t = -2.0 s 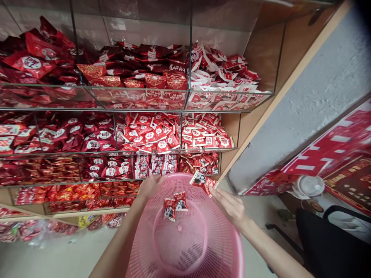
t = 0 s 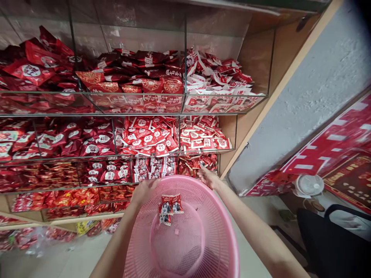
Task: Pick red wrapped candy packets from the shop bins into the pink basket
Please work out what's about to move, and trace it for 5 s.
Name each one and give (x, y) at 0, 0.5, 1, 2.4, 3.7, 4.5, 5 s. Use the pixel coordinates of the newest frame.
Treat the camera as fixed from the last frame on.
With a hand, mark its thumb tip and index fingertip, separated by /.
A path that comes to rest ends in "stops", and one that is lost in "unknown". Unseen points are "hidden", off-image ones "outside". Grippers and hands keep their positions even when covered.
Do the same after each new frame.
pink plastic basket: (181, 232) (180, 230) (186, 232) (186, 233) (179, 232) (128, 264) (139, 260)
red wrapped candy packet: hidden (200, 165) (177, 189) (188, 189) (187, 204) (141, 221) (152, 221)
left hand: (159, 181)/(157, 189) (157, 180)/(156, 187) (169, 179)/(171, 188) (171, 179)/(172, 187) (158, 185)/(160, 191) (95, 241)/(97, 232) unknown
right hand: (198, 165)/(200, 171) (200, 165)/(202, 169) (193, 196)/(187, 194) (193, 183)/(195, 186) (201, 164)/(201, 158) (200, 165)/(201, 156) (204, 168)/(210, 157)

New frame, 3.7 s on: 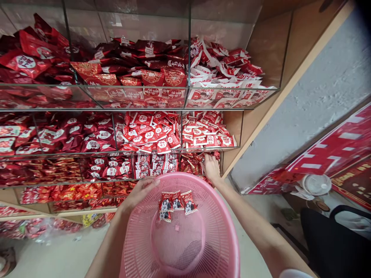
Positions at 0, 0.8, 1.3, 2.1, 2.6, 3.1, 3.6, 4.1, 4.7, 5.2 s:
pink plastic basket: (180, 230) (129, 258) (140, 255) (158, 250) (160, 242) (160, 242) (162, 239) (166, 242) (171, 246) (174, 249)
red wrapped candy packet: (188, 202) (142, 217) (152, 217) (171, 217) (175, 215) (175, 214) (175, 211) (179, 214) (184, 216) hidden
red wrapped candy packet: hidden hidden (212, 163) (162, 203) (164, 207) (163, 206) (164, 204) (168, 205) (173, 207) (175, 208)
red wrapped candy packet: hidden hidden hidden hidden hidden (216, 165) (219, 162) (203, 195) (199, 203) (188, 210)
left hand: (159, 182)/(160, 188) (96, 235)/(98, 226) unknown
right hand: (203, 161)/(203, 155) (202, 162)/(203, 153) (206, 166)/(213, 154) (159, 208)/(161, 193) (177, 190)/(175, 184) (218, 162)/(220, 163) (224, 163)/(220, 166) (211, 211)/(208, 202) (208, 223)/(204, 212) (197, 215)/(197, 218)

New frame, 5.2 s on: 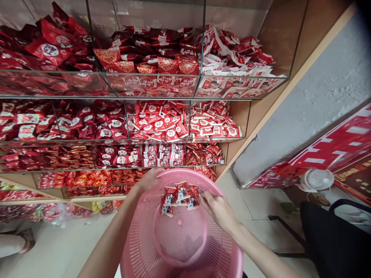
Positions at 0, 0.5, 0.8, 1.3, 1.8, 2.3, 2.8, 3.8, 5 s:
pink plastic basket: (181, 226) (180, 225) (180, 223) (179, 218) (175, 218) (176, 217) (182, 218) (180, 216) (179, 214)
red wrapped candy packet: (181, 192) (180, 193) (178, 192) (177, 191) (172, 189) (173, 189) hidden hidden hidden
red wrapped candy packet: (194, 194) (191, 193) (189, 193) (187, 193) (183, 191) (184, 190) hidden hidden hidden
red wrapped candy packet: hidden hidden hidden hidden (218, 156) (215, 157) (181, 176) (171, 189) (169, 187)
left hand: (164, 181)/(169, 177) (163, 181)/(166, 178) (163, 181)/(167, 178) (162, 179)/(165, 177) (158, 180)/(159, 179) (159, 179)/(162, 177) (164, 177)/(168, 174) (163, 177)/(167, 175) (159, 178)/(165, 174)

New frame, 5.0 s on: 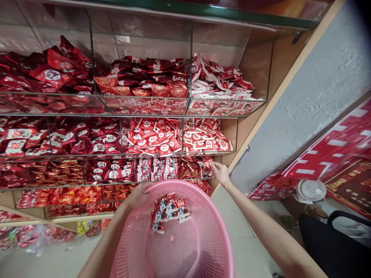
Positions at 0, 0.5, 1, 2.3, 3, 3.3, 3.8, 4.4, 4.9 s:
pink plastic basket: (173, 236) (173, 241) (176, 244) (178, 244) (172, 235) (172, 233) (171, 233) (174, 236) (171, 237)
red wrapped candy packet: (206, 164) (192, 179) (164, 184) (152, 228) (148, 224) (148, 223) (148, 224) (150, 224) (147, 226)
left hand: (153, 194)/(159, 190) (155, 194)/(159, 190) (161, 194)/(160, 199) (162, 188)/(162, 197) (156, 187)/(155, 195) (155, 187)/(154, 196) (155, 188)/(156, 194) (157, 189)/(157, 195) (153, 189)/(153, 198)
right hand: (210, 162)/(208, 165) (197, 172)/(196, 175) (171, 177)/(171, 181) (151, 217)/(155, 224) (208, 172)/(206, 174) (200, 175)/(201, 178) (205, 169)/(207, 173) (202, 171)/(204, 175) (208, 160)/(206, 159)

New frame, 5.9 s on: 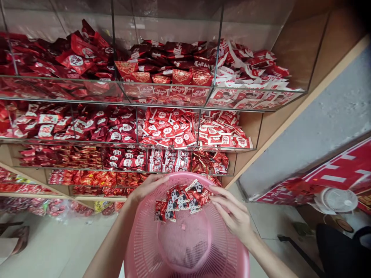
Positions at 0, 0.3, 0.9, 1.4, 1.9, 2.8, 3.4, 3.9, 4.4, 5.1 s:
pink plastic basket: (185, 230) (186, 235) (185, 229) (187, 224) (185, 222) (186, 221) (185, 227) (186, 225) (189, 224) (193, 219)
red wrapped candy packet: (161, 211) (159, 212) (160, 212) (162, 212) (160, 211) (160, 210) (159, 211) (161, 212) (165, 209) (168, 209)
red wrapped candy packet: (198, 192) (189, 201) (164, 201) (164, 203) (168, 204) (169, 204) (168, 205) hidden hidden hidden
red wrapped candy packet: hidden hidden hidden hidden (218, 157) (222, 164) (202, 194) (169, 192) (175, 194) (178, 192)
left hand: (169, 178)/(171, 185) (169, 178)/(172, 184) (168, 176)/(169, 184) (170, 174)/(170, 181) (166, 175)/(167, 183) (168, 175)/(169, 185) (167, 176)/(169, 183) (167, 174)/(166, 185) (172, 173)/(169, 184) (177, 173)/(172, 183)
right hand: (217, 204)/(209, 198) (198, 209)/(192, 206) (161, 193)/(163, 193) (159, 196)/(161, 196) (217, 154)/(221, 155) (227, 169)/(228, 163) (204, 189)/(200, 193) (169, 185)/(169, 189) (204, 157)/(200, 164) (224, 161)/(225, 159)

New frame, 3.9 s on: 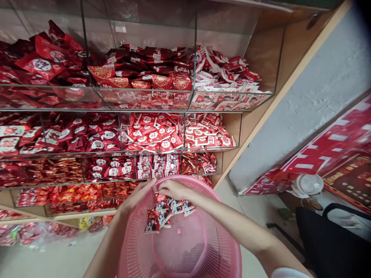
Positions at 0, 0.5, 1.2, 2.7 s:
pink plastic basket: (179, 232) (182, 230) (186, 224) (176, 231)
red wrapped candy packet: (152, 222) (156, 218) (160, 218) (143, 238)
red wrapped candy packet: (161, 198) (166, 201) (170, 198) hidden
red wrapped candy packet: hidden hidden (212, 163) (175, 200)
left hand: (156, 180)/(156, 192) (162, 179)/(160, 190) (167, 178)/(163, 190) (148, 189)/(151, 201)
right hand: (160, 192)/(160, 196) (193, 160)/(190, 166) (212, 161)/(213, 159) (182, 200)/(187, 204)

